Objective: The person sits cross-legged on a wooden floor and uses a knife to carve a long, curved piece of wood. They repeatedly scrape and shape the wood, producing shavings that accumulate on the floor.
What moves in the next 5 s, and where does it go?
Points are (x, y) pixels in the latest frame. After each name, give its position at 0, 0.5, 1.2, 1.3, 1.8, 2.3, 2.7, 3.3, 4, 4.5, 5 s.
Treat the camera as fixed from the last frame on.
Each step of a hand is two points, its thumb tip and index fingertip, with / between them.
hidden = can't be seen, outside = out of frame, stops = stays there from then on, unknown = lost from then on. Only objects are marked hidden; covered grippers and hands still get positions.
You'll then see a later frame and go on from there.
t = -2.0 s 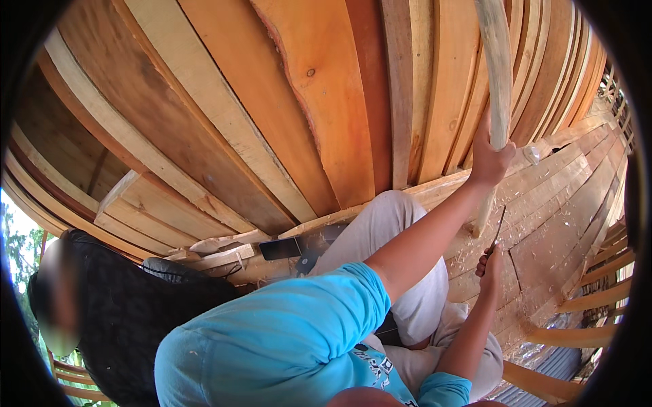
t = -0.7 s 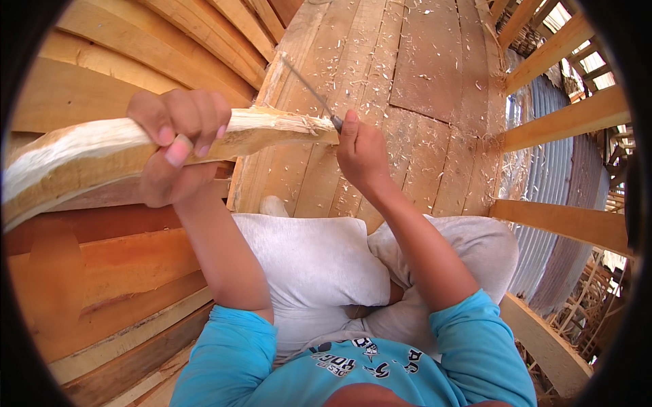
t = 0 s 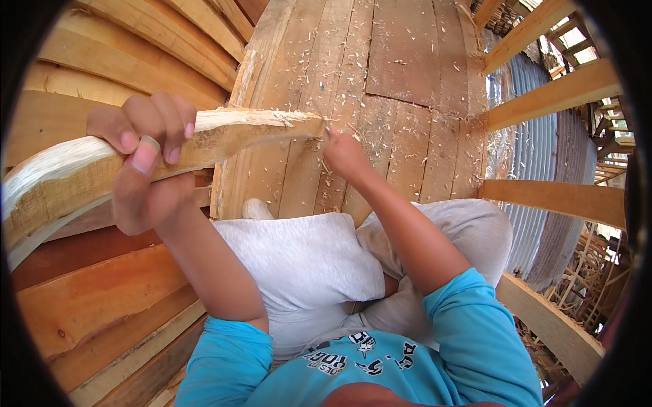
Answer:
long curved piece of wood: (153, 153) (157, 156) (127, 141) (122, 144) (105, 124) (171, 135) stops
carving knife: (325, 123) (307, 114) (298, 107) (295, 111) (300, 118) (305, 121) (314, 122) (320, 121) (321, 124) (328, 126) (329, 132)
left hand: (145, 163)/(122, 147) (144, 161)/(124, 145) (131, 123)/(116, 117) (121, 119)/(109, 119) (129, 136)/(97, 114) (175, 302)/(129, 270) (252, 359)/(238, 338) (253, 356)/(238, 327) (254, 353)/(234, 327) (256, 353)/(235, 329) (258, 342)/(236, 316)
right hand: (324, 129)/(327, 143) (316, 121)/(322, 140) (316, 118)/(322, 145) (313, 119)/(320, 147) (317, 122)/(317, 148) (320, 126)/(318, 147) (326, 128)/(325, 146) (333, 127)/(332, 146) (335, 129)/(334, 149) (341, 133)/(340, 151) (343, 139)/(343, 156)

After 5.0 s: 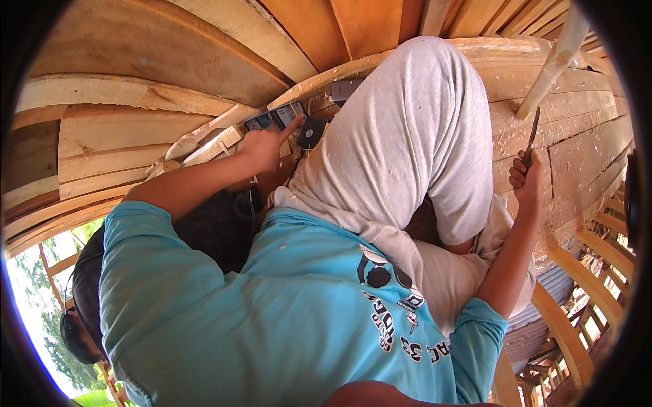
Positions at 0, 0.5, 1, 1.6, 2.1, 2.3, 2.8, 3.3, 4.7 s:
carving knife: (533, 136) (531, 134) (530, 138) (531, 139) (534, 135) (538, 137) (550, 136) (544, 106) (541, 114)
left hand: (276, 157)/(297, 115) (268, 158)/(287, 117) (265, 154)/(287, 116) (268, 167)/(279, 125) (438, 164)/(407, 143) (505, 385)/(533, 321) (569, 128)/(561, 68) unknown
right hand: (531, 148)/(521, 153) (530, 147)/(520, 151) (529, 150)/(519, 153) (530, 153)/(520, 155) (534, 147)/(523, 154) (536, 146)/(524, 154) (547, 147)/(530, 148) (542, 126)/(529, 128) (553, 136)/(532, 143)

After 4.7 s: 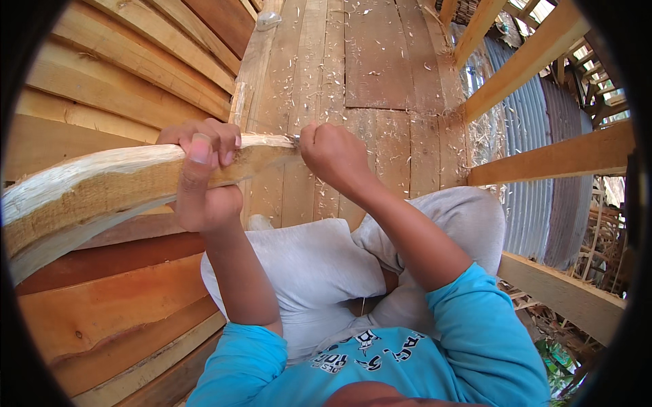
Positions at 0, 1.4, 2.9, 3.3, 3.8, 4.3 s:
long curved piece of wood: (158, 173) (147, 171) (130, 185) (135, 174) (135, 173) (136, 179)
carving knife: (291, 137) (305, 133) (300, 136) (280, 131) (270, 132) (254, 133)
left hand: (200, 146)/(195, 146) (163, 144)/(165, 147) (151, 163)/(153, 169) (164, 166)/(164, 164) (159, 159)/(156, 165) (161, 155)/(156, 161)
right hand: (317, 129)/(325, 153) (319, 117)/(333, 140) (314, 138)/(315, 150) (299, 137)/(313, 159) (294, 146)/(306, 157) (289, 144)/(305, 156)

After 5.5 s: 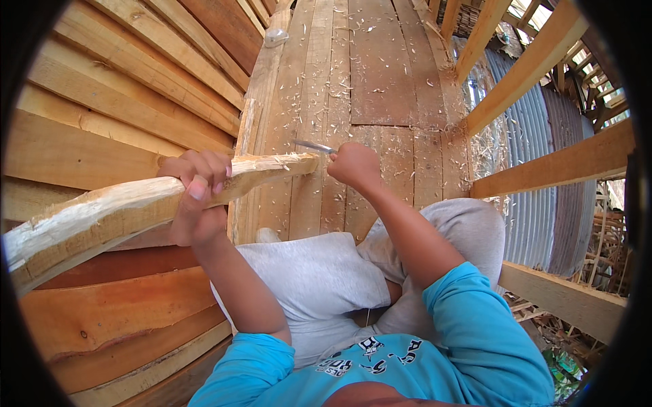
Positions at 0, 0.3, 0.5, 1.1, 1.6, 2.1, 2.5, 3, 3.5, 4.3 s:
long curved piece of wood: (163, 198) (159, 196) (158, 197) (158, 200) (162, 192) (163, 190) (161, 187) (173, 183) (231, 168) (175, 185)
carving knife: (318, 148) (283, 145) (289, 152) (307, 151) (297, 149) (306, 148) stops
left hand: (199, 188)/(189, 185) (189, 181)/(182, 184) (186, 182)/(180, 184) (163, 185)/(171, 191) (174, 175)/(176, 182) (175, 172)/(175, 180) (179, 165)/(177, 175) (187, 165)/(184, 170) (178, 163)/(177, 168) (185, 169)/(181, 176)
right hand: (328, 155)/(337, 163) (308, 160)/(315, 173) (308, 161)/(315, 179) (325, 149)/(331, 166) (328, 147)/(331, 165) (329, 145)/(334, 164) (329, 140)/(338, 160) (326, 145)/(331, 160) stops

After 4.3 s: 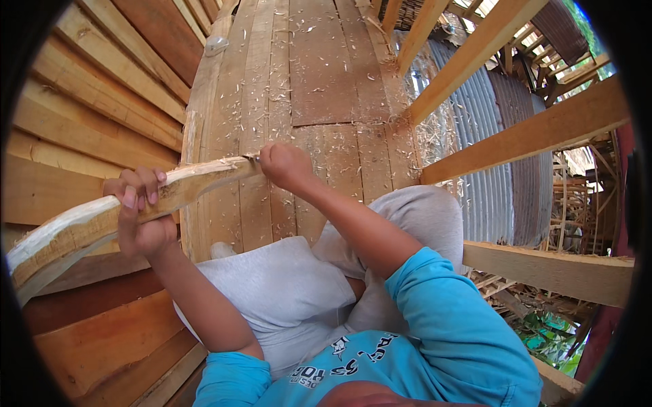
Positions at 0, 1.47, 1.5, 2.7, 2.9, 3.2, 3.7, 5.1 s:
carving knife: (251, 156) (249, 155) (248, 155) (241, 152) (237, 139) (239, 142) (249, 151) (231, 154)
right hand: (265, 149)/(271, 165) (267, 150)/(274, 169) (266, 152)/(273, 171) (256, 151)/(271, 171) (262, 152)/(276, 167) (267, 158)/(279, 169) (268, 155)/(281, 171) (260, 161)/(273, 171)

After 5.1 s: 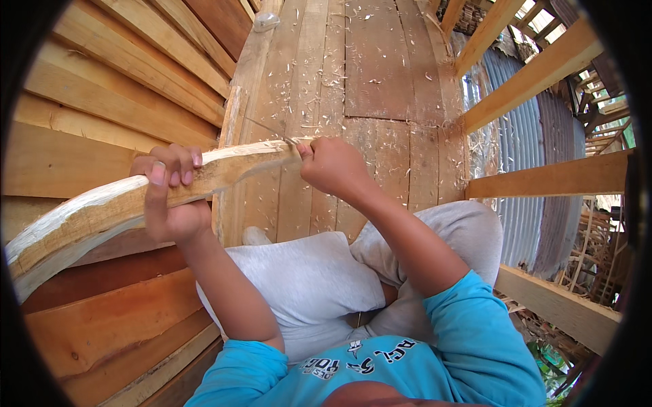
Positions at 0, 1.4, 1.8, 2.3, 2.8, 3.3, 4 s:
long curved piece of wood: (141, 195) (157, 141) (155, 134) (139, 181) (156, 191) (159, 193) (155, 196)
carving knife: (279, 134) (358, 133) (363, 122) (346, 129) (325, 140) (334, 140) (316, 138)
left hand: (157, 169)/(158, 178) (197, 134)/(189, 124) (195, 127)/(188, 122) (182, 174)/(180, 172) (177, 190)/(173, 185) (175, 187)/(173, 187) (172, 186)/(170, 187)
right hand: (310, 146)/(322, 159) (344, 145)/(349, 158) (363, 149)/(374, 160) (351, 131)/(356, 152) (340, 138)/(342, 151) stops

